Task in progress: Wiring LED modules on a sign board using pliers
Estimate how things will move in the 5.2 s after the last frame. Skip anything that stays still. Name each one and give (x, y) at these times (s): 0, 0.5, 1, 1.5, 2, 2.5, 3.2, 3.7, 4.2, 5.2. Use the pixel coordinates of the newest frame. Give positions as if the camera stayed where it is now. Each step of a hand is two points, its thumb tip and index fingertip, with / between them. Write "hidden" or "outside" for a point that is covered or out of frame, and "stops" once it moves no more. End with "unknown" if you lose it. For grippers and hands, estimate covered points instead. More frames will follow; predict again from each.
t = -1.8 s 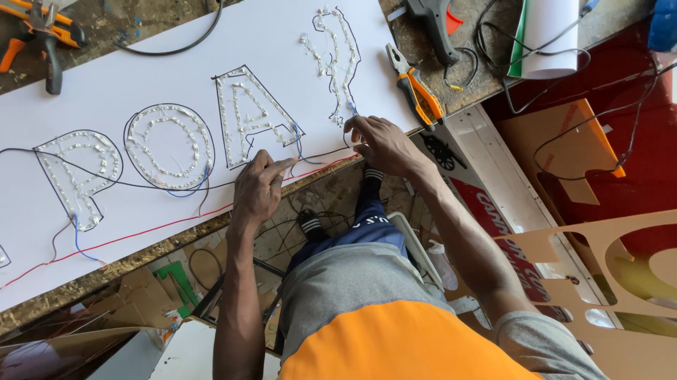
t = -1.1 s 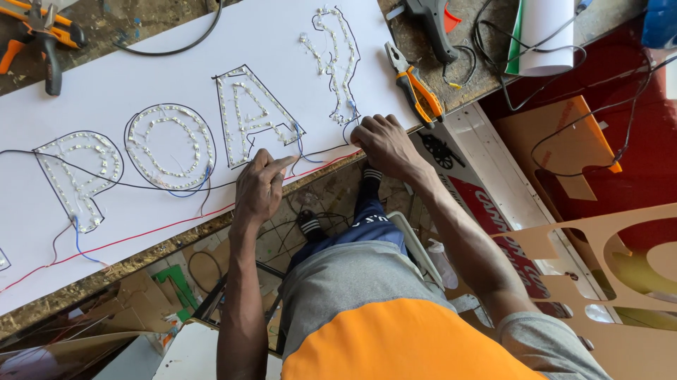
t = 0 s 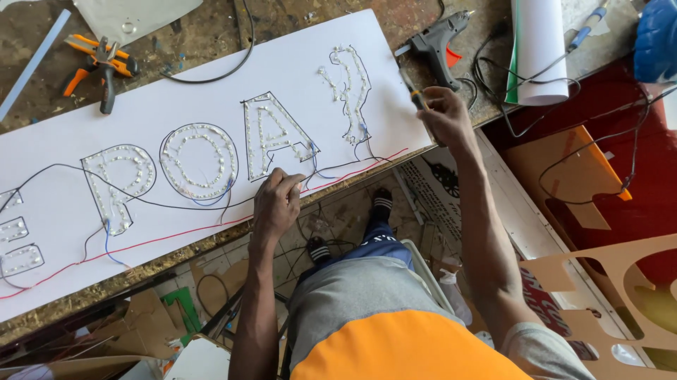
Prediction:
orange and black combination pliers: (418, 98) (357, 155) (330, 172) (283, 161) (277, 162) (278, 160) (283, 155) (304, 128) (313, 132) (327, 150)
long thin black wire: (169, 206) (165, 183) (158, 179) (135, 193) (105, 184) (102, 182) (118, 190) (117, 192) (123, 192) (146, 178)
left hand: (294, 186)/(303, 179) (315, 159)/(303, 177) (283, 159)/(293, 156) (283, 184)/(287, 184) (278, 180)/(278, 184) (278, 189)/(281, 192) (278, 185)/(277, 174) (287, 187)/(285, 186) (281, 184)/(285, 183) (317, 180)/(318, 178)
right hand: (416, 114)/(425, 89) (346, 166)/(344, 157) (317, 182)/(319, 180) (281, 176)/(283, 170) (281, 179)/(281, 172) (284, 177)/(284, 168) (291, 176)/(284, 159) (306, 152)/(298, 130) (321, 161)/(306, 126) (318, 168)/(322, 146)

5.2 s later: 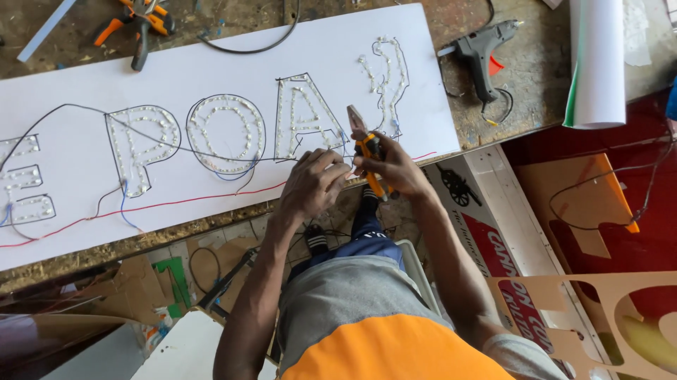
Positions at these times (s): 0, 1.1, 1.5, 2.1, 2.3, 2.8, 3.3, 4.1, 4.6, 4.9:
orange and black combination pliers: (367, 146) (365, 151) (387, 145) (425, 137) (403, 145) (352, 190) (341, 182) (343, 180) (336, 181) (334, 180)
long thin black wire: (180, 148) (180, 152) (187, 153) (185, 150) (185, 150) (183, 154) (181, 151) (182, 150) (185, 129) (185, 121)
left hand: (348, 174)/(348, 171) (326, 168)/(324, 166) (333, 167)/(332, 161) (332, 164)/(331, 162) (319, 167)/(321, 161) (315, 163)/(316, 165) (314, 165)/(323, 162) (292, 172)/(297, 166) (291, 153)/(302, 148) (288, 154)/(302, 151)
right hand: (353, 162)/(357, 140) (349, 173)/(354, 151) (371, 163)/(374, 143) (406, 161)/(413, 125) (391, 170)/(387, 138) (350, 209)/(337, 183) (339, 194)/(330, 179) (337, 196)/(331, 175) (329, 207)/(321, 174) (332, 201)/(327, 172)

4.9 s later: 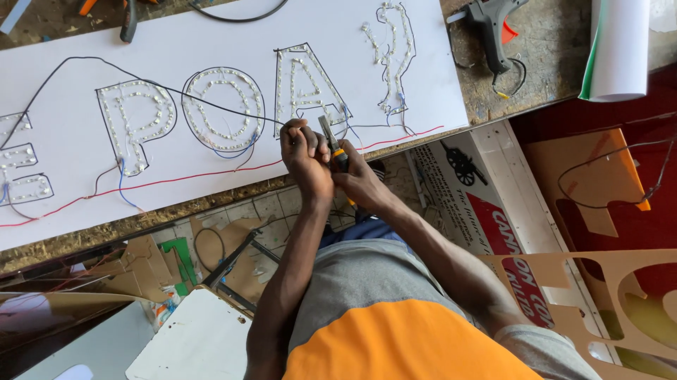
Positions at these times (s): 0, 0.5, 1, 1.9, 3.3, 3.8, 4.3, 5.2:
orange and black combination pliers: (337, 155) (342, 149) (344, 151) (408, 80) (414, 90) stops
short blue lead wire: (352, 129) (352, 129) (352, 129) (352, 129) (352, 129) (352, 129) (352, 129) (352, 114)
left hand: (289, 128)/(304, 125) (294, 118)/(304, 116) (332, 138)/(333, 132) (331, 153)/(331, 156) (333, 147)/(343, 153) (334, 143)/(345, 142) (343, 142)/(347, 146) (341, 142)/(343, 145)
right hand: (336, 178)/(330, 148) (333, 171)/(331, 139) (338, 174)/(333, 140) (404, 96)/(411, 60) (350, 147)/(345, 148) (344, 149)/(339, 142) (338, 148)/(341, 144) (346, 134)/(335, 135)

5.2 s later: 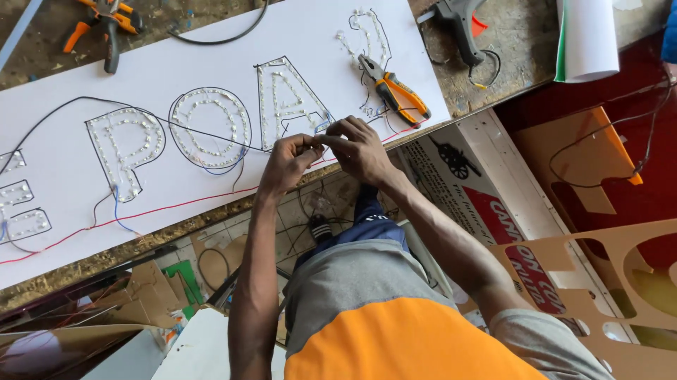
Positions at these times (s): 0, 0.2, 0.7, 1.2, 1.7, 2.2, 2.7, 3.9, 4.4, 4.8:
long thin black wire: (167, 120) (166, 123) (164, 122) (166, 143) (164, 123) (157, 124) (162, 127) stops
left hand: (323, 147)/(326, 150) (322, 148)/(326, 150) (315, 152)/(318, 151) (317, 144)/(316, 140) (314, 135)/(303, 110) (329, 159)/(332, 149) (325, 150)/(325, 150) (308, 151)/(318, 154) (311, 142)/(315, 156) (318, 147)/(321, 150)

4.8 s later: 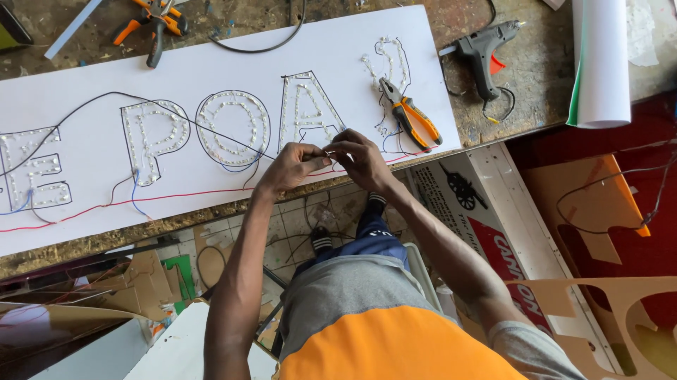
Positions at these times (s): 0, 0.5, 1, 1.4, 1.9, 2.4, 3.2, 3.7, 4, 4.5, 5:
long thin black wire: (193, 120) (193, 116) (193, 110) (190, 117) (189, 110) (192, 114) (190, 116) (191, 116) (191, 114) (190, 116) (189, 106)
short blue lead wire: (342, 136) (342, 135) (343, 133) (332, 152) hidden hidden hidden hidden hidden hidden hidden
left hand: (332, 157)/(334, 160) (319, 153)/(322, 154) (313, 161)/(317, 138) (328, 167)/(325, 160) (315, 143)/(321, 153) (318, 146)/(328, 149) (324, 148)/(327, 151) (316, 149)/(319, 144) (312, 155)/(310, 140) (311, 150)/(322, 150) (312, 149)/(317, 156)

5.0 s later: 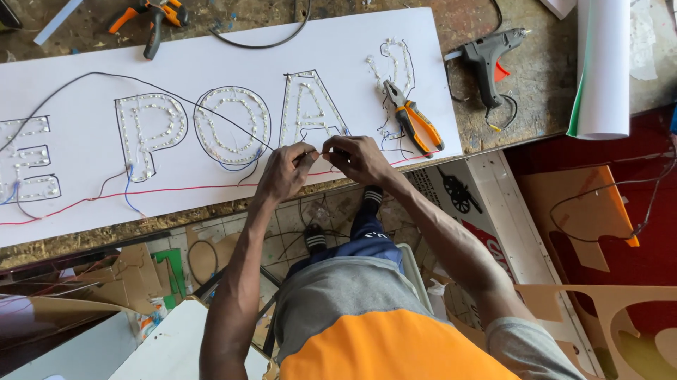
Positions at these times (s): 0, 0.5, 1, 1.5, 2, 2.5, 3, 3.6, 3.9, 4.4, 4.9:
long thin black wire: (190, 101) (193, 113) (193, 120) (195, 119) (194, 121) (195, 118) (191, 134) (194, 126) (192, 135) stops
left hand: (316, 151)/(320, 157) (323, 145)/(324, 168) (323, 151)/(328, 155) (319, 145)/(320, 140) (321, 146)/(329, 161) (324, 155)/(327, 153) (324, 150)/(329, 165) (326, 152)/(318, 151) (324, 156)/(326, 160) (325, 149)/(330, 144) (330, 156)/(332, 159)

